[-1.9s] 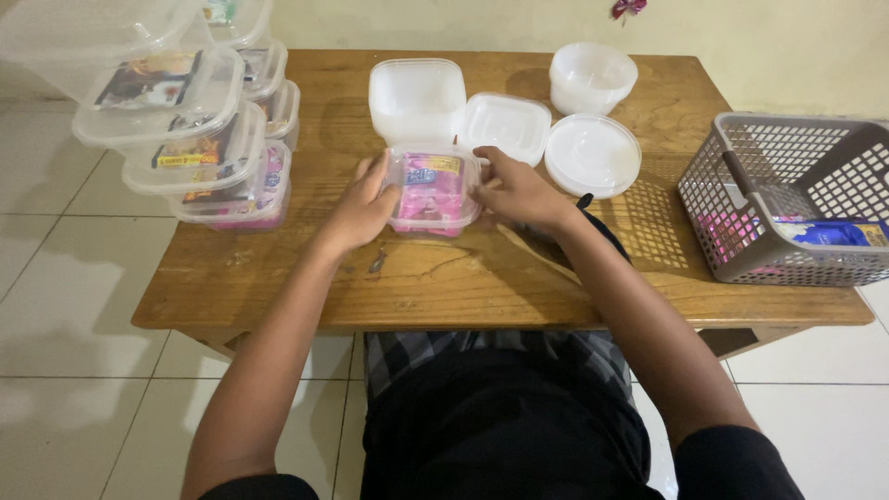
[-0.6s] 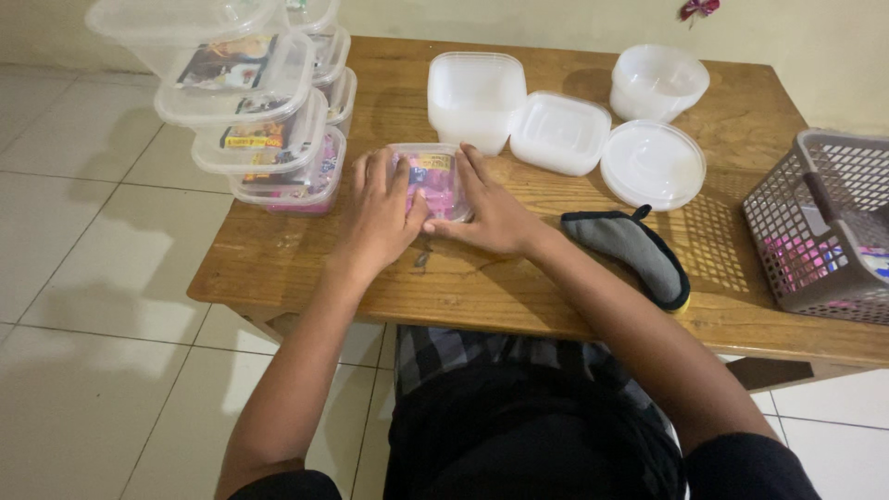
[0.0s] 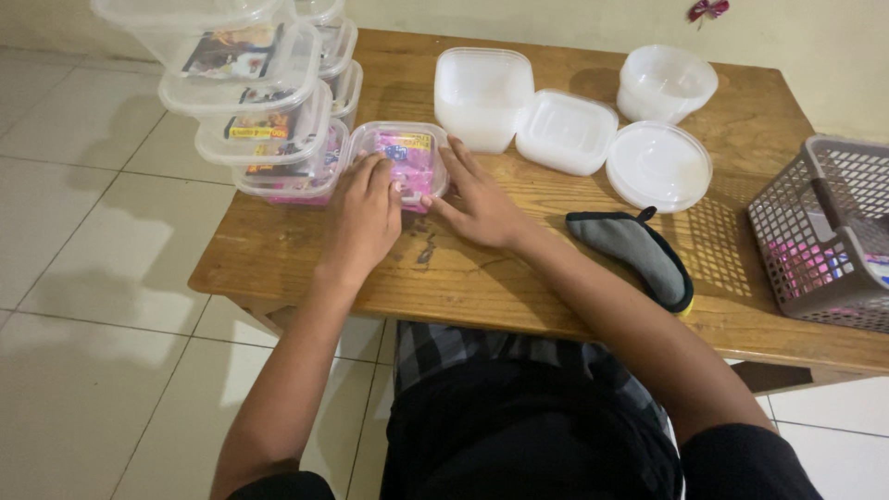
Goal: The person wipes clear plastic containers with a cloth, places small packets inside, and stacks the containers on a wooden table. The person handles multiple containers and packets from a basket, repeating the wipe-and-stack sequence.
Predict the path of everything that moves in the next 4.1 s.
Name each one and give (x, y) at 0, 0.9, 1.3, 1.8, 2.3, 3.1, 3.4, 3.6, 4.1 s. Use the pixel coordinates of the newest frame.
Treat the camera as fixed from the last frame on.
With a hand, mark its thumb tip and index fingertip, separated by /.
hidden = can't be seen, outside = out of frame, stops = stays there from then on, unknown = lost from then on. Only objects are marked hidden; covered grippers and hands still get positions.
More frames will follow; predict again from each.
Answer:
clear square plastic container: (483, 90) (483, 90) (483, 90) (492, 92) (524, 59) (560, 152) (559, 159) (569, 161) (567, 157)
gray and yellow cloth: (638, 254) (638, 254) (638, 254) (638, 254) (638, 254) (656, 244) (745, 189) (623, 159) (572, 181)
left hand: (393, 186)/(386, 162) (439, 178)/(432, 145) (478, 143)/(454, 93) (486, 135)/(458, 91) (495, 84)/(462, 41) (524, 140)/(521, 100) (525, 144)/(520, 105) (536, 152)/(527, 110) (534, 158)/(526, 114)
right hand: (428, 204)/(445, 147) (500, 153)/(499, 138) (530, 120)/(530, 90) (531, 106)/(534, 98) (581, 104)/(587, 87) (642, 264)/(616, 226) (717, 210)/(721, 156) (619, 183)/(614, 137) (545, 194)/(532, 172)

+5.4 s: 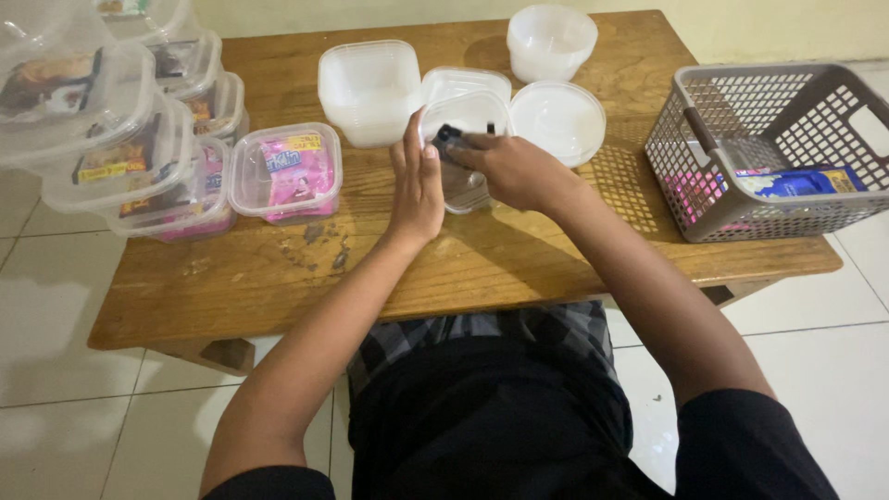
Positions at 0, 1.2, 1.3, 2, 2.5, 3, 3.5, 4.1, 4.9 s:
clear square plastic container: (465, 147) (459, 156) (460, 156) (463, 149) (470, 157) (462, 149) (467, 161) (455, 175) (438, 181)
gray and yellow cloth: (461, 149) (474, 142) (473, 125) (464, 153) (458, 145) (462, 177) (501, 162) (540, 180) (591, 194)
left hand: (425, 147)/(415, 109) (424, 150)/(412, 111) (423, 150)/(412, 112) (429, 152)/(414, 114) (440, 155)/(422, 116) (426, 150)/(413, 112) (428, 145)/(422, 112) (412, 150)/(404, 137) (581, 162)/(565, 130)
right hand: (492, 173)/(453, 150) (479, 135)/(469, 106) (487, 139)/(471, 103) (489, 182)/(465, 160) (480, 156)/(458, 136) (482, 196)/(455, 183) (519, 169)/(493, 143) (564, 205)/(534, 179) (697, 132)/(697, 116)

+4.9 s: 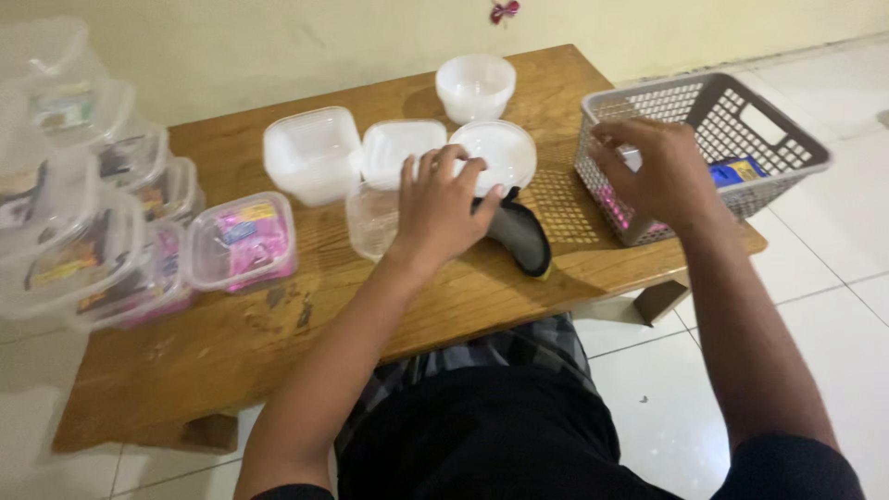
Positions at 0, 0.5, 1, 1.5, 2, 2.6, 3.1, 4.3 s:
blue packet: (731, 172) (731, 172) (715, 173) (705, 177) (705, 177) (716, 119) (595, 80) (394, 235)
left hand: (500, 192)/(482, 166) (656, 172)/(653, 151) (696, 181)/(677, 174) (690, 196)/(667, 189) (680, 198)/(668, 187) (684, 127)/(677, 119) (568, 96)/(566, 80) (367, 204)/(360, 189)
right hand: (594, 153)/(592, 139) (706, 165)/(706, 142) (724, 184)/(711, 160) (716, 189)/(707, 172) (714, 192)/(699, 171) (721, 102)/(729, 64) (612, 42)/(627, 20) (397, 193)/(389, 191)

